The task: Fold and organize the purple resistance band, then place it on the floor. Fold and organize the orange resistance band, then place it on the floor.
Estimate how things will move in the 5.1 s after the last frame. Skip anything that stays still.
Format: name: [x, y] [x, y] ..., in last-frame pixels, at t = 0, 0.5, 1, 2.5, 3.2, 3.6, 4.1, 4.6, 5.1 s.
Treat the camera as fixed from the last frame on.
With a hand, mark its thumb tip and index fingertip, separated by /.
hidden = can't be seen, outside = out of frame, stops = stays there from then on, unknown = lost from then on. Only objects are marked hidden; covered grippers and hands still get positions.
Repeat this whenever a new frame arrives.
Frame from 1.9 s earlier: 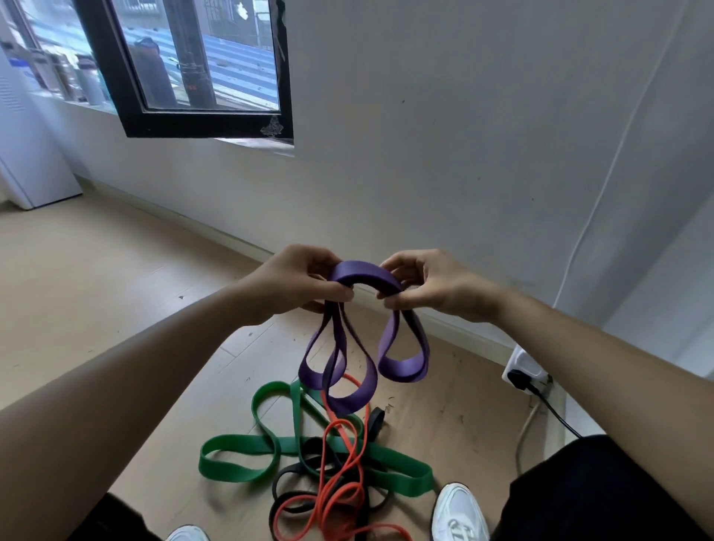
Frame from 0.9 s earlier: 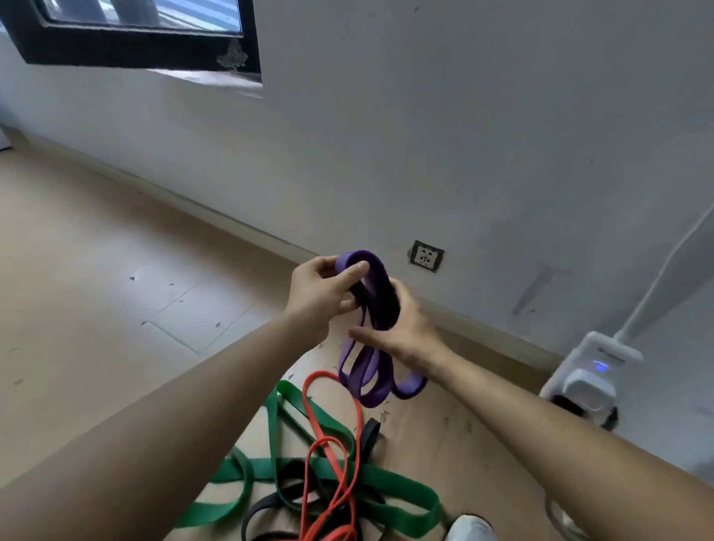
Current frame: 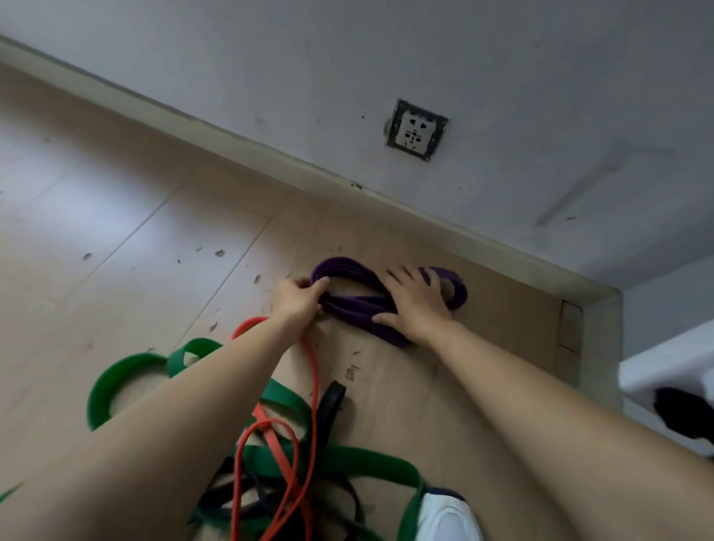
orange resistance band: [279, 446] [279, 446] [279, 446] [266, 515] [166, 508] hidden hidden [88, 171] [199, 181]
left hand: [326, 278]/[320, 286] [329, 310]/[332, 284] [274, 396]/[271, 372] [165, 474]/[170, 463] unknown
right hand: [373, 315]/[379, 269] [407, 348]/[415, 324] [359, 398]/[358, 375] [345, 460]/[346, 424] unknown

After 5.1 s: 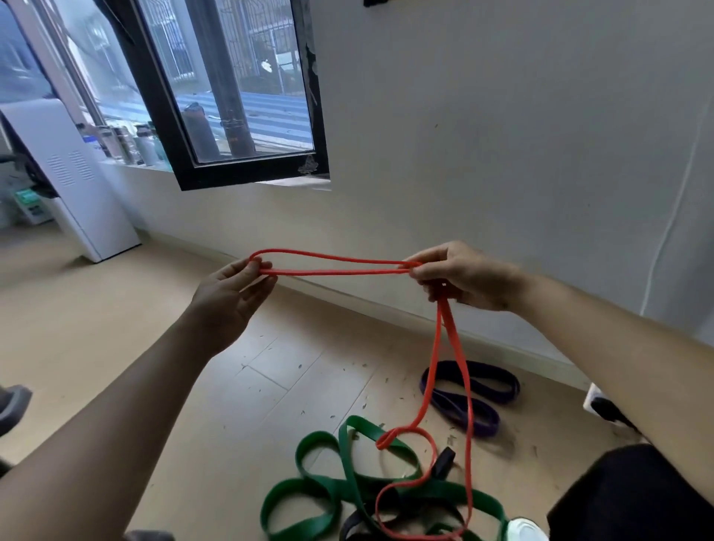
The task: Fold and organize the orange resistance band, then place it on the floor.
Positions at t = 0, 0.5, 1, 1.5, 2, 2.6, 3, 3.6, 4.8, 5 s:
orange resistance band: [413, 312] [427, 367] [426, 380] [404, 392] [404, 351] [381, 360] [393, 364] [383, 380] [367, 348] [363, 344]
left hand: [255, 261]/[265, 258] [286, 359]/[295, 355] [328, 357]/[339, 336] [388, 318]/[390, 340] [312, 297]/[312, 313] [330, 316]/[349, 335] [350, 308]/[373, 330] [371, 304]/[377, 316] [334, 277]/[334, 304] [329, 275]/[331, 301]
right hand: [410, 275]/[401, 280] [420, 319]/[417, 315] [414, 313]/[409, 312] [397, 337]/[389, 328] [413, 329]/[410, 333] [413, 295]/[401, 302] [412, 294]/[402, 303] [404, 321]/[393, 313] [396, 323]/[375, 322] [392, 325]/[371, 327]

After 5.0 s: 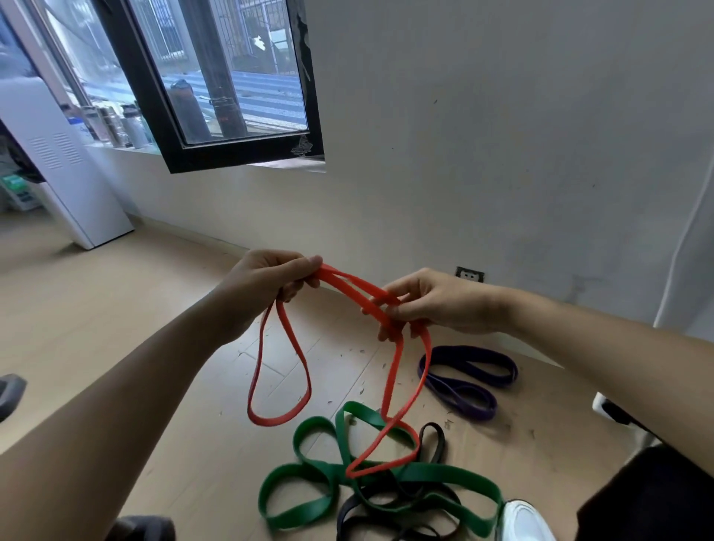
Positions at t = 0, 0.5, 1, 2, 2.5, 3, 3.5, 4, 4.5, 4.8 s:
orange resistance band: [357, 329] [360, 325] [349, 325] [379, 339] [369, 288] [374, 325] [370, 310] [352, 335] [358, 340] [349, 334]
left hand: [320, 256]/[323, 284] [290, 269]/[298, 287] [288, 259]/[296, 281] [354, 253]/[359, 278] [287, 256]/[294, 279] [364, 270]/[366, 287] [306, 234]/[315, 253] [338, 275]/[341, 296] [332, 241]/[339, 269] [307, 253]/[314, 277]
right hand: [388, 309]/[366, 311] [381, 279]/[367, 300] [395, 326]/[382, 331] [384, 313]/[383, 314] [425, 262]/[414, 271] [384, 279]/[380, 288] [425, 309]/[421, 313] [409, 282]/[399, 291] [401, 304]/[390, 310] [415, 289]/[391, 303]

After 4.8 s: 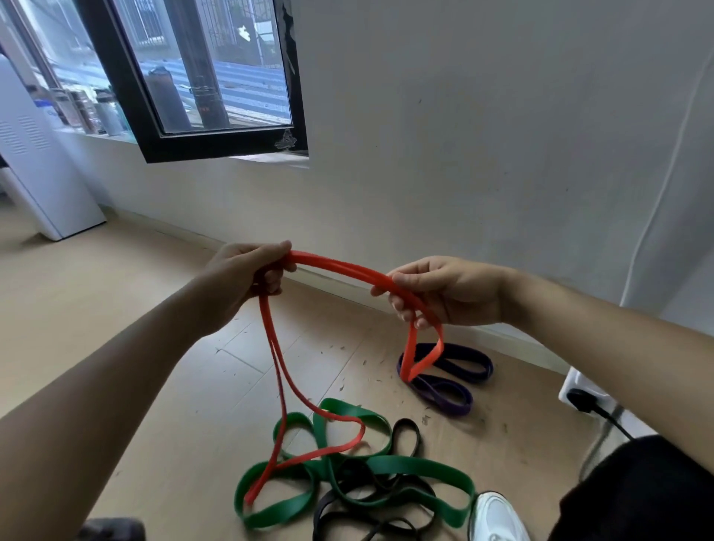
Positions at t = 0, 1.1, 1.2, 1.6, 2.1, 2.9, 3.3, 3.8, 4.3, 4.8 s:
orange resistance band: [329, 329] [321, 353] [321, 351] [308, 340] [305, 340] [307, 362] [331, 360] [349, 317] [375, 291] [380, 274]
left hand: [288, 247]/[295, 271] [301, 261]/[301, 285] [291, 264]/[293, 286] [282, 253]/[281, 275] [260, 243]/[264, 264] [314, 248]/[317, 273] [345, 264]/[342, 290] [342, 321]/[347, 325] [331, 325]/[336, 327] [310, 215]/[324, 213]
right hand: [395, 285]/[371, 299] [404, 295]/[378, 304] [413, 302]/[385, 304] [423, 314]/[415, 309] [434, 298]/[417, 288] [409, 310]/[396, 278] [352, 278]/[343, 282] [400, 196]/[389, 202] [478, 181]/[466, 193] [463, 326]/[460, 327]

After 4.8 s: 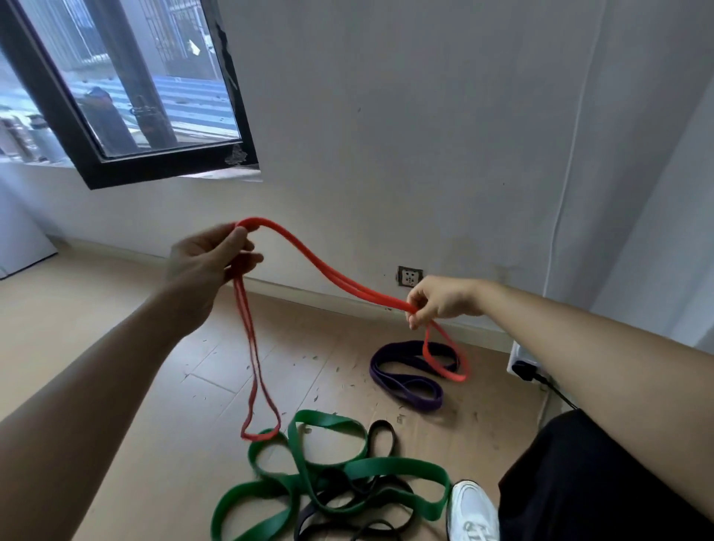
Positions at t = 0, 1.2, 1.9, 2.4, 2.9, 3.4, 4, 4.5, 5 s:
orange resistance band: [324, 284] [308, 333] [325, 343] [302, 335] [301, 334] [302, 327] [323, 332] [328, 341] [346, 358]
left hand: [241, 235]/[257, 231] [298, 255]/[300, 243] [299, 238]/[304, 230] [270, 216]/[279, 212] [227, 201]/[242, 196] [177, 209]/[197, 208] [168, 256]/[181, 260] [155, 272]/[167, 276] [219, 403]/[233, 396]
right hand: [412, 325]/[410, 326] [316, 244]/[310, 245] [312, 280]/[306, 273] [286, 317]/[279, 318] [279, 321]/[278, 322] [302, 343]/[295, 350] [339, 341]/[322, 343] [355, 351]/[356, 367] [359, 321]/[358, 336]

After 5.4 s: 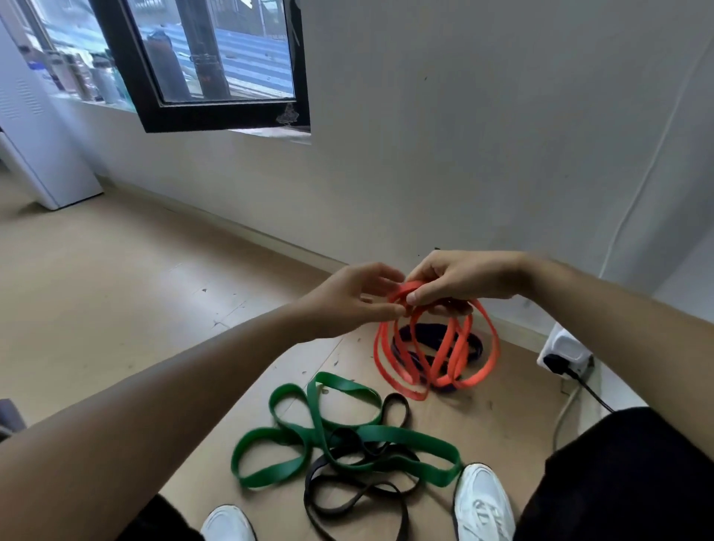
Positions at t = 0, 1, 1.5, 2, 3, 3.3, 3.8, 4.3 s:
orange resistance band: [433, 329] [398, 320] [390, 316] [385, 310] [359, 298] [358, 287] [361, 279] [392, 276]
left hand: [400, 312]/[403, 286] [402, 291]/[394, 281] [388, 286]/[389, 283] [384, 269]/[383, 269] [348, 226]/[351, 228] [331, 205]/[340, 210] [324, 194]/[335, 201] [313, 218]/[321, 220]
right hand: [407, 300]/[406, 314] [411, 288]/[397, 275] [413, 298]/[403, 288] [411, 291]/[403, 284] [353, 276]/[347, 276] [351, 273]/[343, 278] [340, 269]/[344, 276] [375, 277]/[370, 269]

